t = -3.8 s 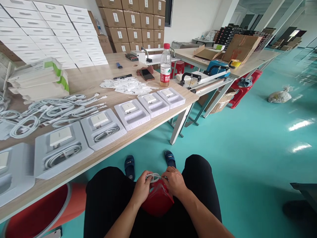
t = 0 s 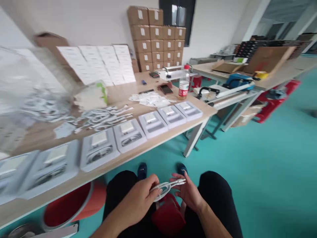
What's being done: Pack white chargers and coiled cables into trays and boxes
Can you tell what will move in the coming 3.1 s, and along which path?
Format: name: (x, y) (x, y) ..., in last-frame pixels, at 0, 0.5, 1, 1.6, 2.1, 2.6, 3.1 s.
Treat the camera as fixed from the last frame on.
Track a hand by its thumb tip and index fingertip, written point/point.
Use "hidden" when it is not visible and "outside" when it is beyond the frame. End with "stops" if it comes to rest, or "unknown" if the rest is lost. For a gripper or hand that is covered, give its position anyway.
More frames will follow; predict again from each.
coiled white cable: (166, 188) (167, 194) (168, 191) (170, 191) (171, 190) (167, 193) (171, 191)
left hand: (160, 188)/(155, 193) (167, 184)/(168, 192) (169, 185)/(163, 194) (170, 183)/(165, 194) (171, 189)/(166, 192) (170, 187)/(171, 193) (170, 190)/(173, 188)
right hand: (184, 173)/(172, 178) (173, 191)/(172, 194) (177, 187)/(175, 191) (174, 183)/(172, 192) (180, 190)/(174, 182) (176, 190)/(173, 190) (177, 183)/(177, 188)

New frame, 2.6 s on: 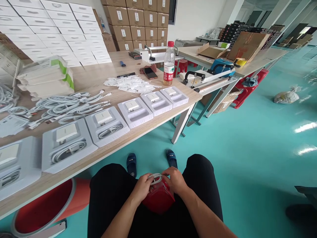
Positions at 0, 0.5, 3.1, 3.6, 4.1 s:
coiled white cable: (155, 178) (158, 176) outside outside outside
coiled white cable: hidden hidden hidden (48, 115) (148, 178)
left hand: (157, 174)/(158, 178) (157, 176)/(160, 174) outside (51, 113)/(48, 114) (122, 167)/(124, 173)
right hand: (163, 175)/(160, 176) (164, 169)/(163, 173) unknown

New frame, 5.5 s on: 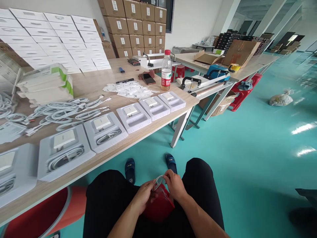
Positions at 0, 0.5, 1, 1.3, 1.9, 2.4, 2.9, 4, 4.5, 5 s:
coiled white cable: (158, 182) (161, 180) (160, 179) (158, 180) (158, 182) (159, 181) (158, 180) (155, 184) (136, 119) (136, 119)
left hand: (159, 177)/(154, 187) (159, 175)/(155, 187) (162, 184)/(158, 189) (158, 183)/(156, 179) (156, 182)/(154, 188) (160, 178)/(160, 184) (160, 177)/(161, 182) (155, 179)/(159, 183) (134, 123)/(138, 116) (133, 121)/(135, 117)
right hand: (164, 175)/(164, 179) (164, 170)/(165, 178) (169, 181)/(161, 170) (164, 178)/(161, 177) (164, 179)/(163, 182) (161, 173)/(163, 177) (161, 175)/(163, 180) (159, 177)/(161, 179) (160, 172)/(158, 177) (157, 173)/(156, 179)

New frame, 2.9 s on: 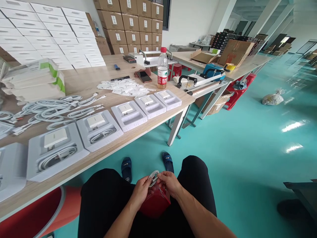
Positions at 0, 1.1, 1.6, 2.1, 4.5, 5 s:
coiled white cable: (154, 178) (151, 182) (131, 118) stops
coiled white cable: hidden hidden hidden hidden (98, 105) (154, 178)
left hand: (156, 175)/(157, 180) (151, 177)/(155, 181) (129, 121)/(134, 115) (128, 120)/(130, 115) (95, 110)/(97, 114) (152, 177)/(151, 182)
right hand: (157, 173)/(159, 178) (155, 175)/(157, 177) (156, 170)/(154, 175) (153, 171)/(152, 177) (152, 171)/(152, 177) (159, 174)/(158, 171)

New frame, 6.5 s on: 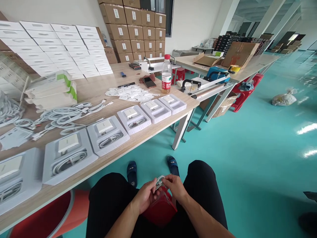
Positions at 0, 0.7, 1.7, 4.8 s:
coiled white cable: (159, 182) (158, 181) (159, 182) (159, 112)
left hand: (160, 176)/(153, 190) (161, 184)/(158, 177) unknown
right hand: (162, 177)/(162, 183) (164, 180)/(163, 178) (161, 175)/(162, 179) (160, 173)/(157, 173)

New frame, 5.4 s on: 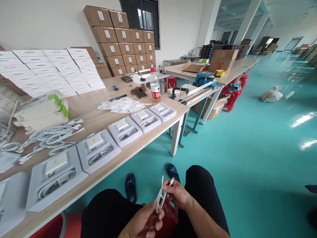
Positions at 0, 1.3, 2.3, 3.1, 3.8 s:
coiled white cable: (161, 195) (157, 199) (157, 198) (156, 199) (158, 197)
left hand: (156, 199)/(161, 210) (157, 193)/(151, 207) (156, 200)/(155, 192) (155, 199)/(153, 206) (155, 203)/(156, 204)
right hand: (162, 186)/(165, 187) (161, 190)/(160, 193) (163, 199)/(159, 195) (162, 202)/(160, 205) (160, 188)/(161, 193)

